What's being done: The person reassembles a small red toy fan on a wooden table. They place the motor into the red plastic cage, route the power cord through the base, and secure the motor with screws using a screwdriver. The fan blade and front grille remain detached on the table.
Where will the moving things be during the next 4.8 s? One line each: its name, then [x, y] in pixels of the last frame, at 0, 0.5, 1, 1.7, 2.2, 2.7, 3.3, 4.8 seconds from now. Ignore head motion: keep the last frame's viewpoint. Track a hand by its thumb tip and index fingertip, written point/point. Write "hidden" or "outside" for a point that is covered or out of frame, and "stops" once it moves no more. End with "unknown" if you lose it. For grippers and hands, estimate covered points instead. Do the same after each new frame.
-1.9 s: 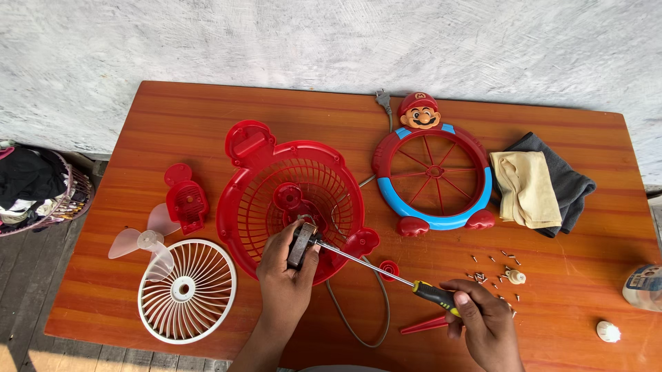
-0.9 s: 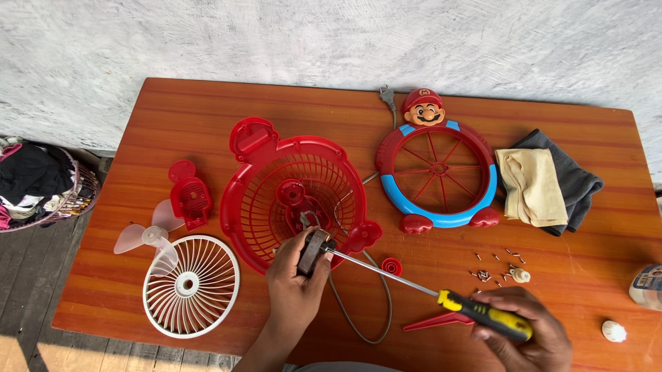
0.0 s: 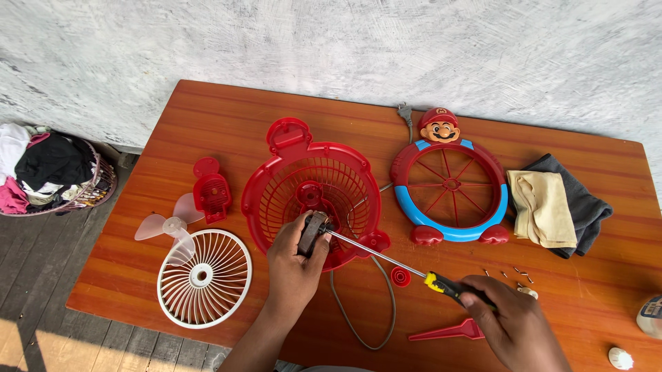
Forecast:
yellow and black screwdriver: [419, 274] [406, 277] [399, 280] [405, 282] [407, 294] [411, 294] [409, 299] [563, 340]
left hand: [327, 235]/[315, 213] [321, 232]/[310, 209] [323, 232]/[316, 212] [329, 236]/[322, 214] [335, 239]/[325, 215] [336, 241]/[327, 218] [335, 244]/[324, 221] [308, 241]/[305, 220]
right hand: [466, 301]/[463, 278] [429, 311]/[436, 292] [425, 318]/[437, 295] [433, 313]/[442, 290] [428, 324]/[431, 310] [429, 322]/[432, 294] [426, 326]/[421, 301] [547, 341]/[588, 330]

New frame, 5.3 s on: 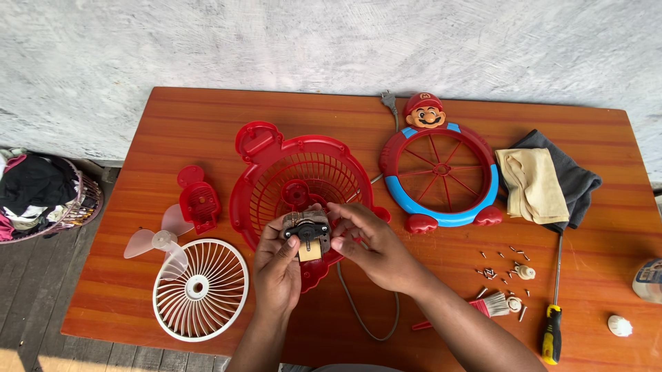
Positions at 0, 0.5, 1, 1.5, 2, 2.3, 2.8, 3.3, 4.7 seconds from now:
small metal fan motor: [307, 235] [320, 240] [310, 247] [320, 248] [321, 245] [320, 245] [318, 244] [320, 243] [317, 210]
left hand: [293, 238]/[295, 217] [319, 261]/[311, 232] [308, 260]/[295, 241] [316, 259]/[305, 251] [322, 255]/[304, 246] [320, 255]/[302, 246] [318, 256]/[299, 244] [321, 257]/[303, 245] [307, 227]/[300, 219]
right hand: [333, 242]/[326, 207] [338, 250]/[331, 219] [334, 258]/[334, 231] [338, 269]/[338, 259] [343, 261]/[349, 260] [343, 260]/[346, 263] [348, 259]/[343, 264] [353, 253]/[340, 266] [308, 234]/[313, 180]

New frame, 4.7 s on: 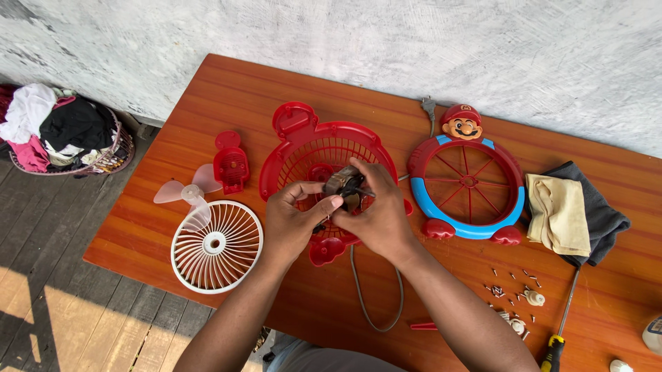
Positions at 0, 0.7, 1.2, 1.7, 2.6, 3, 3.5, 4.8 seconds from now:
small metal fan motor: [348, 188] [371, 171] [366, 176] [365, 173] [376, 192] [396, 194] [391, 201] [390, 201]
red plastic fan cage: [328, 184] [328, 184] [328, 184] [328, 184] [335, 185] [356, 177] [336, 184] [342, 173]
gray power cord: [384, 330] [384, 330] [384, 330] [384, 330] [384, 330] [332, 302] [312, 287] [295, 283]
left hand: [336, 202]/[330, 194] [335, 207]/[348, 188] [322, 207]/[330, 194] [334, 222]/[347, 193] [340, 256]/[342, 242] [340, 236]/[342, 218] [340, 244]/[336, 232] [339, 242]/[333, 210]
right hand: [335, 209]/[350, 159] [372, 179]/[372, 150] [367, 185]/[369, 154] [361, 181]/[372, 153] [367, 205]/[389, 171] [390, 202]/[411, 176] [386, 209]/[406, 183] [386, 207]/[407, 184]

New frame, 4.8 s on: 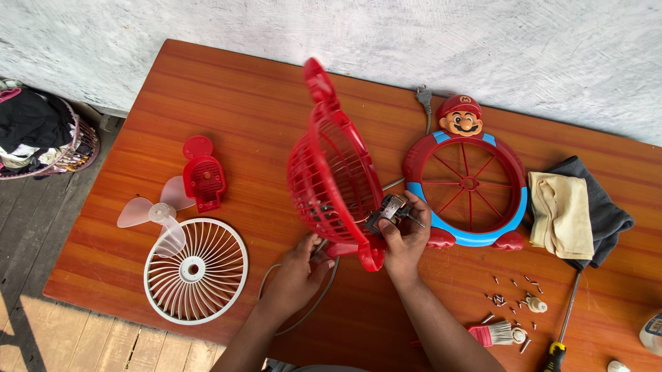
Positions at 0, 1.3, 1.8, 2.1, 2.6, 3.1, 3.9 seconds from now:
small metal fan motor: [389, 213] [383, 219] [371, 231] [373, 222] [362, 220] [360, 218] [334, 213]
red plastic fan cage: [334, 184] [332, 188] [325, 216] [320, 219] stops
gray power cord: [290, 328] [292, 359] stops
left hand: [335, 262]/[326, 225] [282, 246]/[251, 210] [288, 252]/[259, 219] [304, 246]/[297, 210] [328, 229]/[329, 201] [317, 218]/[316, 200] [312, 235]/[309, 214]
right hand: [385, 220]/[407, 194] [372, 229]/[400, 197] [360, 255]/[378, 203] [363, 241]/[381, 192] [357, 247]/[371, 192] [355, 238]/[363, 192] [329, 231]/[343, 209]

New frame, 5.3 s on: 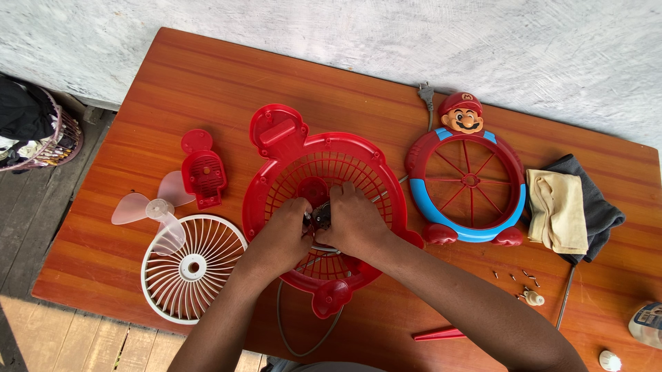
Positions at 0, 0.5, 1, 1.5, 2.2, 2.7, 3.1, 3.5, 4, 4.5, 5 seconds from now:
small metal fan motor: [324, 216] [325, 212] [312, 228] [317, 232] [337, 232] [347, 226] [350, 227] [366, 225] [366, 225] [366, 225] [378, 235]
red plastic fan cage: [325, 210] [325, 210] [325, 210] [325, 210] [325, 210] [323, 220] [327, 220] [333, 223] [342, 240] [357, 231] [373, 225]
left hand: [308, 236]/[309, 217] [303, 248]/[303, 225] [303, 264]/[302, 239] [301, 264]/[303, 235] [304, 250]/[309, 225] [335, 254]/[325, 220] [336, 253]/[327, 220] [321, 250]/[313, 208] [284, 246]/[263, 205] [293, 236]/[271, 192] [311, 230]/[299, 179]
right hand: [324, 241]/[339, 200] [327, 233]/[337, 196] [322, 248]/[333, 216] [331, 242]/[328, 199] [389, 285]/[399, 269] [382, 284]/[394, 275] [384, 288]/[394, 276] [392, 300]/[401, 280] [395, 298]/[405, 296] [413, 285]/[426, 267] [352, 213]/[350, 203]

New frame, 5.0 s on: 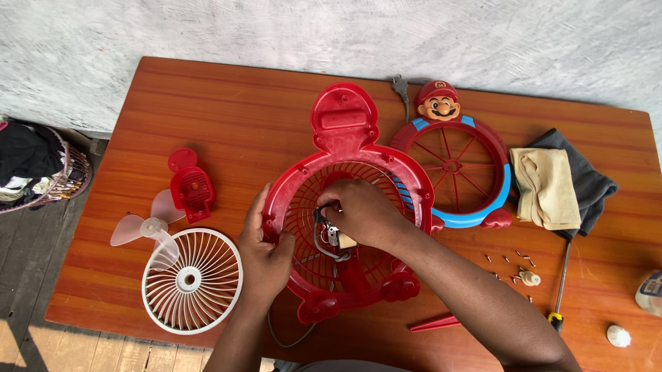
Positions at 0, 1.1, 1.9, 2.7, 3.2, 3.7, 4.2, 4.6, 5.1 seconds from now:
left hand: [285, 234]/[266, 186] [291, 224]/[267, 179] [313, 228]/[322, 217] [319, 219]/[321, 211] [314, 218]/[317, 214] [311, 225]/[320, 221] [315, 220]/[321, 213] [324, 212]/[324, 207] [324, 221]/[324, 220]
right hand: [322, 212]/[321, 203] [347, 232]/[340, 210] [355, 260]/[337, 221] [359, 259]/[336, 214] [361, 263]/[338, 219] [361, 263]/[336, 220] [360, 263]/[337, 216] [353, 265]/[342, 221] [353, 268]/[343, 225]

